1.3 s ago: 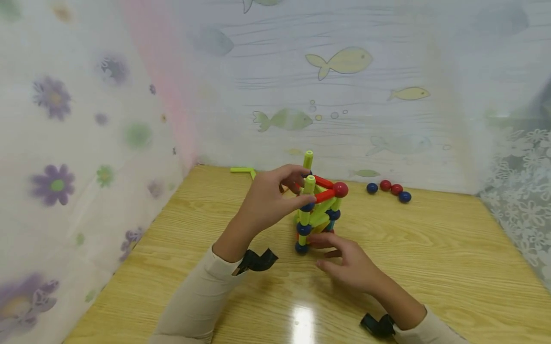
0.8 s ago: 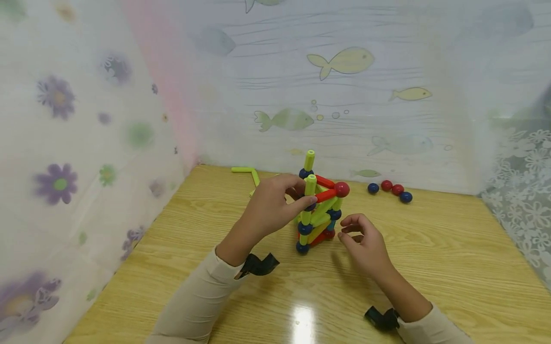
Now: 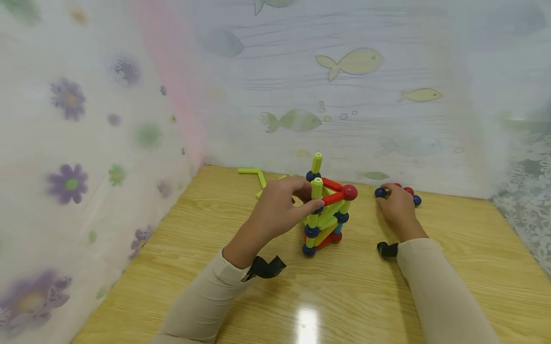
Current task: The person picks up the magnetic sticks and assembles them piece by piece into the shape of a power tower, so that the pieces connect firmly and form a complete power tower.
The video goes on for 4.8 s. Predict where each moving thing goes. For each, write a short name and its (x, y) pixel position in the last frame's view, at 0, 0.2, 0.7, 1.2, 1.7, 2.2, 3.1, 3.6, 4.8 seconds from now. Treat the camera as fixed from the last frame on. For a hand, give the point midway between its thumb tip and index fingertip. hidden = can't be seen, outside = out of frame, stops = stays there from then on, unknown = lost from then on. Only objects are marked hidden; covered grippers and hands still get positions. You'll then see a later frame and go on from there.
magnetic stick tower: (326, 217) (326, 217) (326, 217) (326, 217) (326, 217) (326, 217) (326, 217) (333, 213) (341, 216)
short green stick: (317, 188) (317, 188) (317, 188) (317, 188) (317, 188) (317, 188) (317, 188) (320, 182) (335, 168)
blue magnetic ball: (380, 193) (374, 179) (322, 147) (322, 148) (322, 148) (322, 148) (322, 148) (339, 146) (377, 165)
blue magnetic ball: (417, 201) (417, 201) (417, 201) (416, 201) (415, 201) (419, 196) (323, 173) (324, 165) (339, 151)
left hand: (315, 203) (316, 203) (316, 202) (317, 203) (317, 203) (316, 203) (317, 202) (318, 191) (302, 190)
right hand: (376, 191) (369, 175) (322, 145) (359, 153) (417, 195) (414, 192) (329, 172) (350, 194) (340, 218)

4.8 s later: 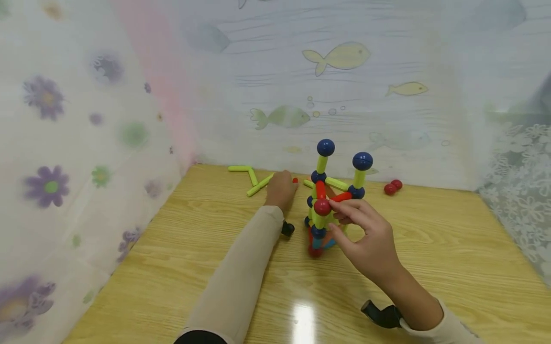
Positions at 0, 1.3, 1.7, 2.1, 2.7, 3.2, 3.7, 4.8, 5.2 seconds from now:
short green stick: (322, 164) (322, 163) (322, 165) (322, 164) (322, 164) (322, 164) (322, 164) (335, 159) (336, 160)
blue magnetic ball: (325, 147) (326, 147) (326, 148) (326, 148) (326, 148) (326, 148) (326, 148) (339, 143) (340, 143)
short red stick: (294, 181) (332, 188) (331, 190) (330, 191) (330, 191) (330, 191) (330, 191) (310, 175) (309, 174)
red magnetic ball: (390, 189) (390, 189) (390, 189) (390, 189) (389, 157) (343, 173) (335, 175) (314, 159) (314, 159)
left hand: (292, 187) (327, 194) (329, 198) (328, 200) (329, 200) (330, 200) (329, 200) (250, 186) (244, 190)
right hand: (327, 215) (370, 201) (387, 195) (385, 190) (390, 157) (346, 176) (367, 176) (347, 192) (346, 192)

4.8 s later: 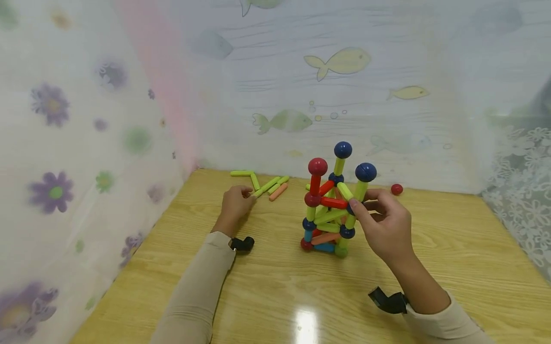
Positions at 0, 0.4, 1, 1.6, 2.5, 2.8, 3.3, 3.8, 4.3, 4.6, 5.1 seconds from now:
short green stick: (339, 166) (339, 167) (339, 167) (339, 167) (339, 167) (339, 167) (339, 167) (339, 167) (339, 166) (342, 166) (361, 178)
blue magnetic ball: (366, 172) (366, 172) (366, 172) (366, 172) (366, 172) (366, 172) (366, 172) (366, 172) (366, 174) (364, 175) (332, 172)
blue magnetic ball: (343, 150) (343, 150) (343, 150) (343, 150) (343, 150) (343, 150) (343, 150) (343, 150) (344, 150) (346, 150) (365, 160)
short red stick: (315, 183) (315, 183) (315, 183) (315, 183) (315, 183) (315, 183) (315, 183) (315, 183) (314, 178) (313, 179) (325, 161)
red magnetic ball: (318, 166) (317, 166) (317, 166) (317, 166) (317, 166) (317, 166) (317, 166) (317, 166) (315, 165) (315, 162) (329, 144)
long green stick: (268, 185) (260, 190) (255, 201) (256, 198) (249, 175) (274, 160) (339, 192) (341, 188) (340, 185) (335, 186) (331, 178)
left hand: (252, 193) (246, 198) (239, 204) (249, 199) (245, 179) (272, 167) (328, 195) (328, 193) (325, 194) (319, 203) (325, 199)

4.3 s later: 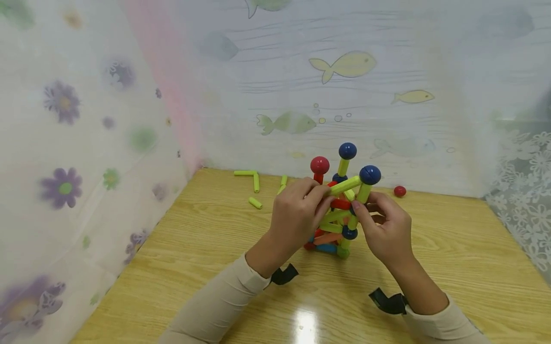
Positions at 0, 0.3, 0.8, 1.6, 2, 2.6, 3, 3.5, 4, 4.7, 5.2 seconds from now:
short green stick: (343, 167) (346, 167) (365, 179) (355, 186) (355, 186) (355, 186) (355, 186) (355, 186) (349, 187) (336, 190) (318, 185)
blue magnetic ball: (370, 175) (368, 176) (337, 172) (318, 159) (317, 159) (317, 159) (317, 159) (317, 159) (312, 155) (319, 147) (333, 145)
blue magnetic ball: (348, 151) (350, 151) (369, 161) (359, 167) (359, 167) (359, 167) (359, 167) (359, 167) (354, 170) (339, 172) (320, 167)
short red stick: (319, 178) (318, 179) (330, 161) (342, 159) (342, 160) (342, 160) (342, 160) (342, 160) (342, 160) (357, 169) (361, 184)
red magnetic ball: (319, 165) (319, 162) (334, 145) (347, 143) (347, 144) (347, 144) (347, 144) (347, 144) (347, 144) (363, 153) (366, 167)
long green stick: (344, 185) (339, 186) (336, 179) (330, 168) (330, 168) (330, 168) (330, 168) (330, 168) (327, 166) (330, 159) (343, 169)
long orange stick: hidden hidden hidden (288, 195) (288, 206) (314, 179) (332, 186) (335, 181) (329, 178) (323, 176) (325, 174)
left hand: (329, 195) (323, 203) (329, 200) (286, 198) (284, 209) (309, 181) (323, 187) (324, 185) (320, 182) (326, 213) (315, 205)
right hand: (353, 199) (351, 203) (360, 198) (350, 204) (349, 204) (348, 203) (349, 203) (349, 200) (347, 190) (340, 203) (355, 193)

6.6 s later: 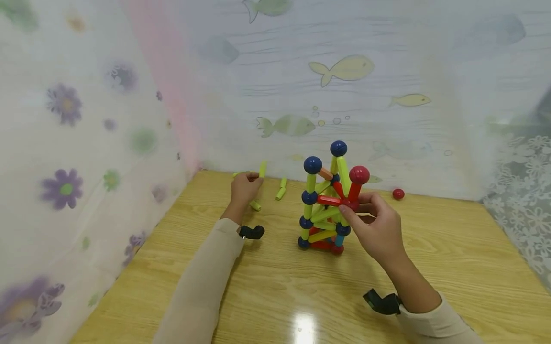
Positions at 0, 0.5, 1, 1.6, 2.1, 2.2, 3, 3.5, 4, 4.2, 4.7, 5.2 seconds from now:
long green stick: (263, 170) (299, 162) (338, 194) (338, 195) (333, 189) stops
short green stick: (256, 205) (256, 205) (256, 205) (256, 205) (256, 205) (256, 205) (256, 205) (254, 210) (285, 158) (323, 152) (336, 171) (338, 175)
left hand: (259, 176) (293, 170) (324, 196) (324, 196) (320, 194) (321, 194) (272, 184) (251, 206) (277, 161) (309, 152) (330, 172) (328, 170)

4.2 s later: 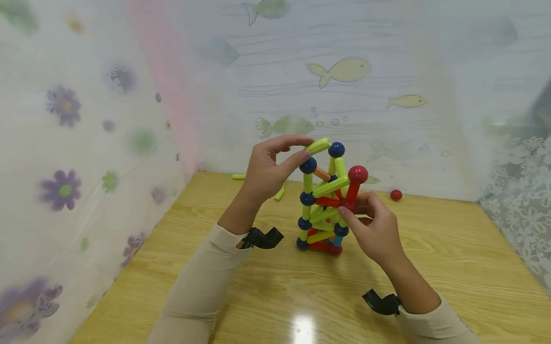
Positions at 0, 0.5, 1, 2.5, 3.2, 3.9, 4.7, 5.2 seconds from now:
blue magnetic ball: (337, 150) (337, 150) (337, 150) (361, 173) stops
blue magnetic ball: (308, 165) (308, 165) (308, 165) (332, 150) stops
short red stick: (353, 192) (353, 192) (353, 192) (312, 189) stops
red magnetic ball: (358, 174) (358, 174) (358, 174) (314, 171) stops
long green stick: (340, 168) (340, 168) (340, 168) (335, 188) stops
long orange stick: (322, 174) (322, 174) hidden (339, 169) stops
short green stick: (319, 146) (332, 166) (335, 171) (325, 160) stops
short green stick: (279, 195) (279, 195) (279, 195) (279, 195) (275, 195) (337, 160) (339, 170) (338, 171)
short green stick: hidden hidden hidden hidden (282, 188) (294, 216) (294, 216) hidden
left hand: (307, 148) (326, 168) (325, 165) (289, 183) (276, 192) (325, 164) (331, 172) (310, 190)

